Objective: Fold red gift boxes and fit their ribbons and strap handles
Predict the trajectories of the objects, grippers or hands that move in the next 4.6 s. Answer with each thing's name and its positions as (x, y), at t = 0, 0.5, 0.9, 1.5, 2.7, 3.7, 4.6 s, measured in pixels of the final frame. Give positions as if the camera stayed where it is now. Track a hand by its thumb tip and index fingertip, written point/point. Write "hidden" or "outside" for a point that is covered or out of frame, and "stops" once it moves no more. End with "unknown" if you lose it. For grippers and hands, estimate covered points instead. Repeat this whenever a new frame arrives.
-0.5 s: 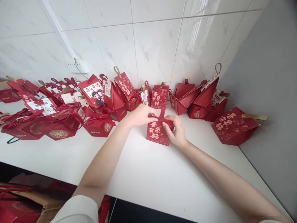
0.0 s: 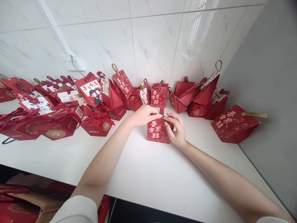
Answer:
left hand: (162, 116)/(156, 121) (160, 118)/(157, 121) (160, 118)/(157, 121) (159, 116)/(155, 120) (163, 113)/(150, 118) (163, 114)/(150, 118) (165, 113)/(153, 120)
right hand: (166, 123)/(164, 119) (168, 125)/(164, 118) (166, 128)/(163, 120) (165, 126)/(160, 120) (163, 123)/(160, 119) (160, 123)/(161, 118) (162, 121)/(165, 118)

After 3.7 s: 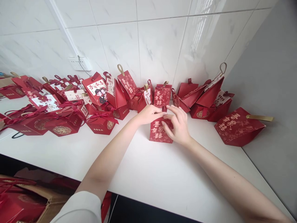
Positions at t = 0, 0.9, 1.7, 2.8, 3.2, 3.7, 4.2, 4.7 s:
left hand: (167, 114)/(154, 117) (168, 113)/(156, 119) (166, 116)/(155, 120) (165, 116)/(156, 120) (166, 116)/(155, 120) (166, 117)/(157, 125) (166, 118)/(158, 124) (166, 117)/(156, 121)

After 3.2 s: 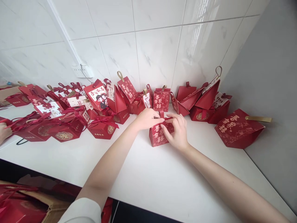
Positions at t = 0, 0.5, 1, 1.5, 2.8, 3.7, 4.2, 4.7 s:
red floral gift box with gold characters and red strap: (161, 133) (159, 135) (159, 135) (159, 136) (162, 130) (156, 132) (157, 131) (159, 119)
left hand: (165, 119)/(154, 123) (165, 121)/(156, 128) (165, 121)/(157, 128) (165, 120)/(155, 125) (162, 122)/(164, 119) (159, 124)/(163, 122) (157, 123)/(158, 121) (154, 129)/(154, 120)
right hand: (163, 126)/(166, 123) (163, 126)/(166, 124) (164, 126)/(166, 123) (165, 126)/(165, 122) (167, 122)/(167, 122) (164, 132)/(162, 122) (162, 132)/(167, 119) (167, 124)/(169, 124)

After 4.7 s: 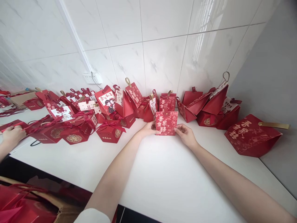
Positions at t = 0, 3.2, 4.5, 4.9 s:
red floral gift box with gold characters and red strap: (166, 123) (173, 125) (168, 127) (169, 130)
left hand: (161, 133)/(160, 124) (160, 128)/(161, 128) (161, 131)/(163, 126) (159, 134)/(156, 131)
right hand: (175, 128)/(177, 128) (159, 199)/(151, 202) (177, 129)/(175, 127) (177, 129)/(177, 127)

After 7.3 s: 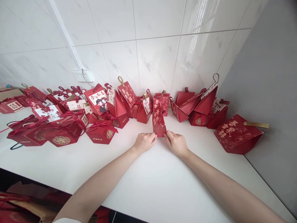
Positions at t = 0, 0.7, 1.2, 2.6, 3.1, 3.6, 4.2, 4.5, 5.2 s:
red floral gift box with gold characters and red strap: (159, 123) (159, 129) (159, 129) (159, 129) (160, 129) (165, 125) (161, 126) (160, 129) (160, 130)
left hand: (154, 137)/(154, 139) (156, 134)/(154, 136) (156, 139)/(153, 141) (156, 135)/(155, 137) (155, 141)/(154, 142) (158, 134)/(154, 133) (160, 137)/(154, 135) (156, 134)/(154, 134) (154, 139)/(152, 140)
right hand: (166, 135)/(167, 138) (164, 134)/(166, 136) (165, 140)/(166, 143) (165, 135)/(166, 136) (166, 139)/(167, 141) (175, 129)/(176, 125) (167, 132)/(171, 134) (164, 135)/(166, 137) (166, 140)/(166, 141)

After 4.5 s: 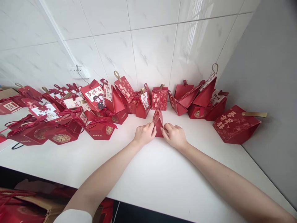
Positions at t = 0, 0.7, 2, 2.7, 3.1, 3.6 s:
red floral gift box with gold characters and red strap: (158, 123) (158, 124) (158, 123) (157, 122) (158, 123) (164, 120)
left hand: (155, 128)/(153, 128) (153, 134)/(151, 135) (154, 135)/(152, 137) (155, 131)/(153, 131) (155, 131)/(153, 132) (150, 126)/(150, 125)
right hand: (163, 128)/(165, 131) (165, 133)/(165, 135) (164, 134)/(166, 136) (163, 130)/(164, 131) (163, 134)/(165, 134) (160, 138)/(156, 134)

